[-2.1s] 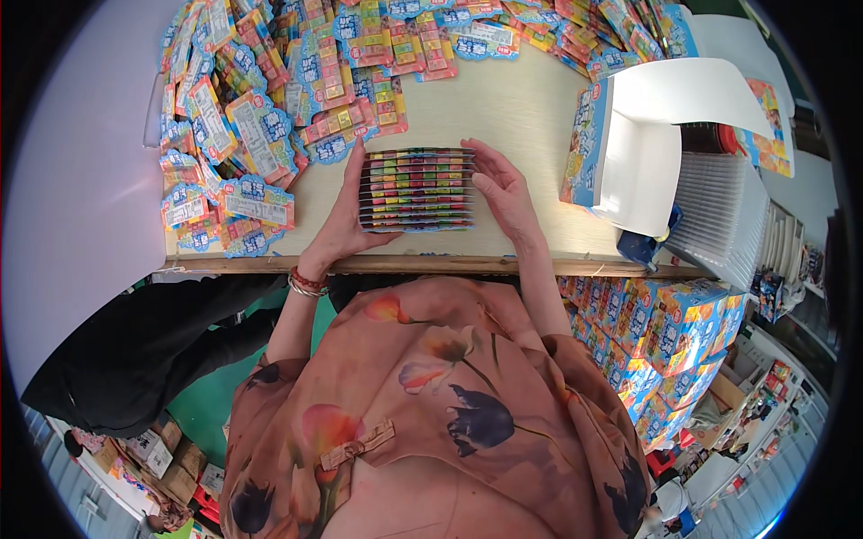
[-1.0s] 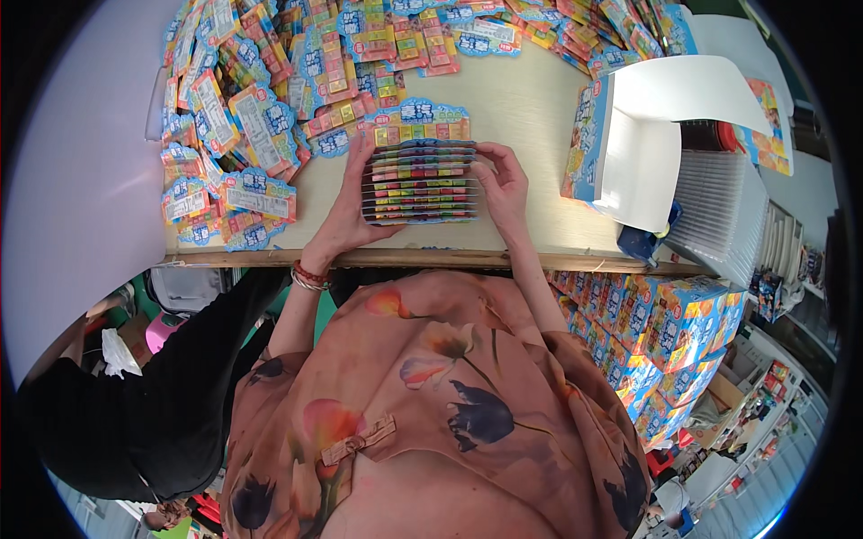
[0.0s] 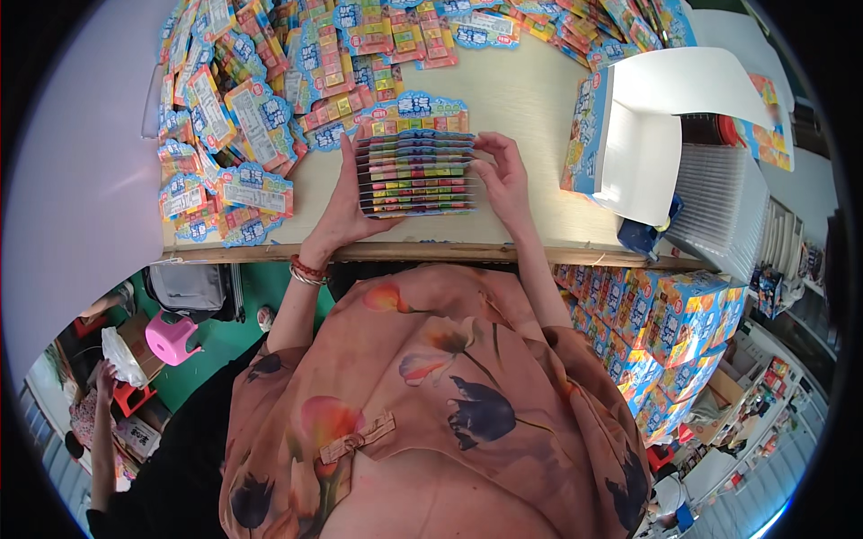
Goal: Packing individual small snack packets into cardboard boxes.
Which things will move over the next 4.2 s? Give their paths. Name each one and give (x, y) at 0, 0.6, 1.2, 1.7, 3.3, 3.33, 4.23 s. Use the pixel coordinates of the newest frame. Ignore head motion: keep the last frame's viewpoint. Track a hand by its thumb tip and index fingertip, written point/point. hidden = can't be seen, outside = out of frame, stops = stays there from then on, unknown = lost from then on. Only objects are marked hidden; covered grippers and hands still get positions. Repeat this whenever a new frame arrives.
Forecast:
stack of colorful candy packets: (415, 174) (418, 170) (418, 170) (413, 177) (639, 172) (636, 173) (620, 173)
left hand: (408, 214)/(342, 128) (400, 217)/(392, 149) (399, 216)/(390, 146) (404, 223)/(354, 136) (605, 187)/(644, 133) (602, 187)/(641, 133) (604, 198)/(597, 140)
right hand: (471, 164)/(475, 137) (475, 159)/(479, 130) (480, 156)/(483, 126) (455, 227)/(453, 127) (639, 211)/(672, 142) (636, 211)/(667, 142) (629, 204)/(629, 200)

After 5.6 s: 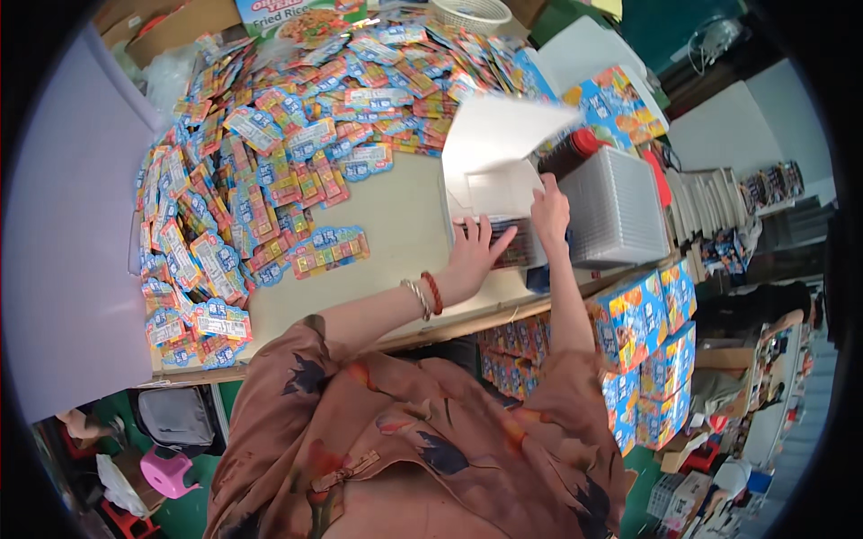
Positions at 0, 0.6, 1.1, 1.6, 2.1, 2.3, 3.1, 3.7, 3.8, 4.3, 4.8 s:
stack of colorful candy packets: (510, 243) (498, 174) (475, 169) stops
open white and blue cardboard box: (496, 209) (497, 141) (485, 143) stops
stack of colorful candy packets: hidden hidden hidden (294, 187) (306, 186) (308, 191) (330, 235) (361, 246) (365, 248) (363, 265) (353, 282)
left hand: (482, 259)/(514, 227) (470, 180)/(501, 151) (377, 284)/(372, 249) (275, 206)/(240, 197) (299, 189)/(288, 189) (286, 189)/(278, 183) (316, 265)/(305, 249) (330, 266)/(327, 257) (336, 264)/(332, 257) (361, 285)/(346, 269) (347, 299)/(314, 258)
right hand: (538, 192)/(543, 180) (533, 138)/(542, 131) (445, 183)/(446, 173) (308, 183)/(339, 164) (304, 174)/(319, 165) (305, 180)/(316, 171) (352, 206)/(358, 195) (385, 249)/(386, 234) (386, 260)/(388, 246) (384, 270)/(372, 267) (411, 263)/(403, 240)

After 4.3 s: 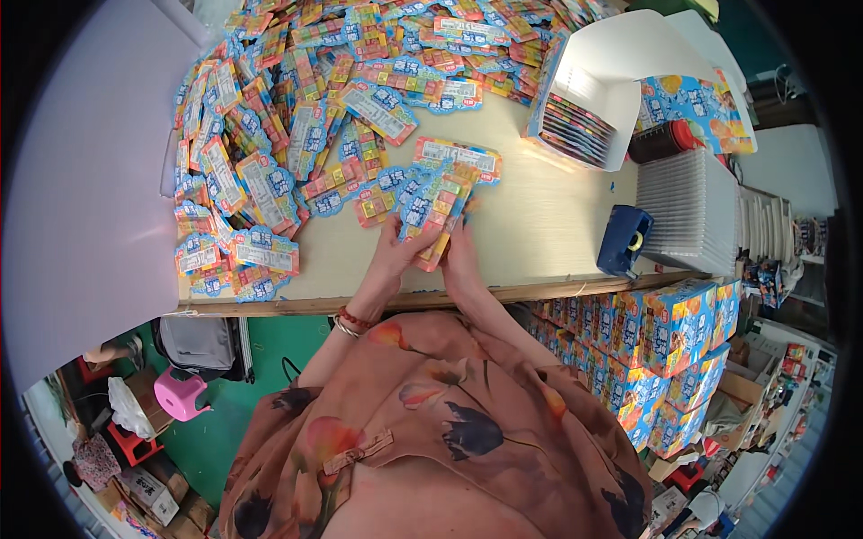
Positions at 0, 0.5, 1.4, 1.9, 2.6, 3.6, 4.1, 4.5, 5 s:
stack of colorful candy packets: (434, 206) (420, 222) (414, 226) (423, 250) (426, 270) (426, 272) (416, 272) (396, 247) (398, 259)
colorful candy packet with blue header: (458, 158) (458, 158) (410, 154) (402, 172) hidden hidden hidden hidden hidden
colorful candy packet with blue header: (378, 110) (378, 110) (378, 110) (378, 110) (378, 110) (378, 110) (378, 110) (375, 104) (390, 232)
left hand: (433, 229)/(415, 207) (412, 240)/(378, 190) (398, 246)/(383, 202) (408, 265)/(388, 201) (406, 293)/(393, 251) (418, 294)/(369, 223) (403, 292)/(391, 250) (383, 276)/(367, 231) (386, 279)/(351, 222)
right hand: (457, 215)/(443, 209) (487, 212)/(482, 187) (467, 139)/(457, 135) (471, 170)/(460, 165) (471, 256)/(457, 252) (477, 252)/(452, 255) (446, 237)/(437, 247) (407, 116)/(366, 113) (380, 221)/(383, 218)

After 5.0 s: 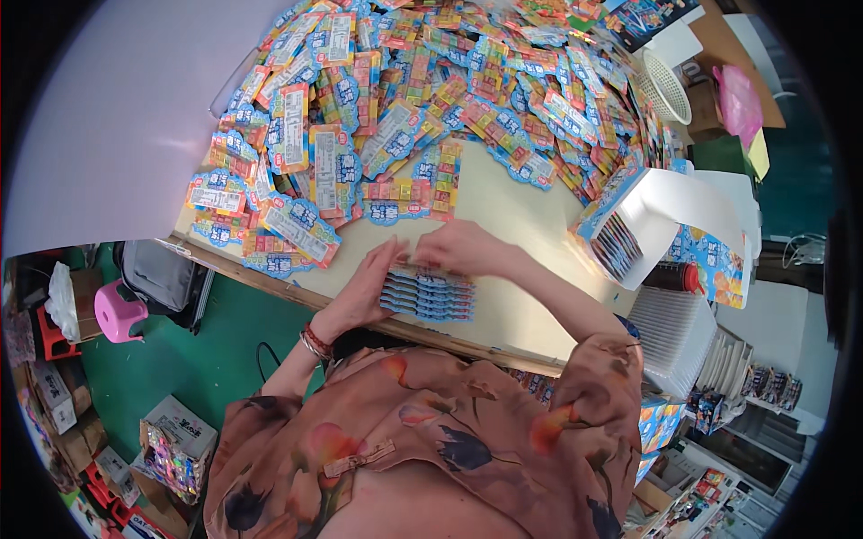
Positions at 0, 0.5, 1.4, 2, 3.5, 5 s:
stack of colorful candy packets: (427, 294) (435, 286) (438, 281) (441, 282) (442, 279) (430, 283)
colorful candy packet with blue header: (495, 125) (496, 134) (503, 133) (493, 220) hidden hidden
colorful candy packet with blue header: (526, 164) (526, 164) (526, 164) (526, 164) (492, 221) hidden
left hand: (403, 305)/(402, 242) (412, 303)/(418, 256) (421, 301)/(419, 249) (418, 302)/(420, 251) (423, 303)/(425, 229) (410, 307)/(411, 243)
right hand: (426, 253)/(427, 250) (510, 140)/(515, 127) (513, 157)/(523, 122) (496, 219)/(504, 191) (510, 221)/(507, 218) (580, 132)/(573, 113)

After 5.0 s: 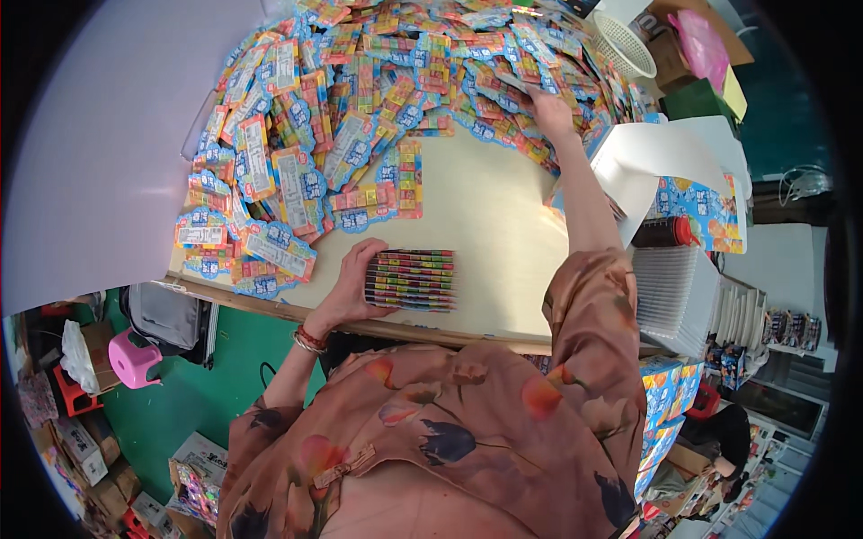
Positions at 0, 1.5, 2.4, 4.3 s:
stack of colorful candy packets: (410, 280) (419, 270) (416, 270) (422, 265)
colorful candy packet with blue header: (526, 88) (431, 238) (427, 238) (429, 229)
left hand: (396, 306)/(384, 244) (397, 303)/(384, 222) (399, 302)/(385, 222) (402, 300)/(384, 215)
right hand: (537, 105)/(526, 88) (490, 259)/(478, 223) (469, 264)/(471, 233) (467, 259)/(482, 236)

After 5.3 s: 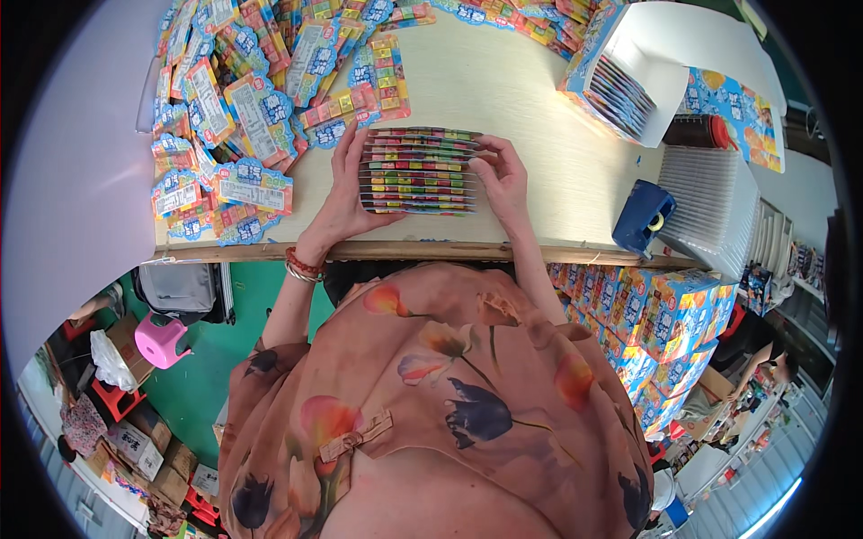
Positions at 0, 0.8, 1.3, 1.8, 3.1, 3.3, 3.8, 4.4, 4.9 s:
stack of colorful candy packets: (419, 171) (417, 173) (421, 172) (425, 177) (630, 79) (651, 55) (635, 51) (615, 46) (627, 55)
colorful candy packet with blue header: (423, 131) (427, 112) stops
left hand: (404, 213)/(367, 127) (409, 212)/(353, 122) (408, 217)/(364, 127) (409, 216)/(371, 125) (588, 78)/(638, 33) (628, 57)/(662, 22) (603, 53)/(643, 25) (611, 57)/(613, 15) (577, 44)/(577, 35)
right hand: (469, 161)/(478, 140) (470, 165)/(472, 139) (473, 157)/(477, 134) (479, 162)/(482, 139) (619, 116)/(672, 83) (635, 91)/(687, 63) (623, 73)/(664, 51) (617, 79)/(633, 39) (654, 110)/(668, 103)

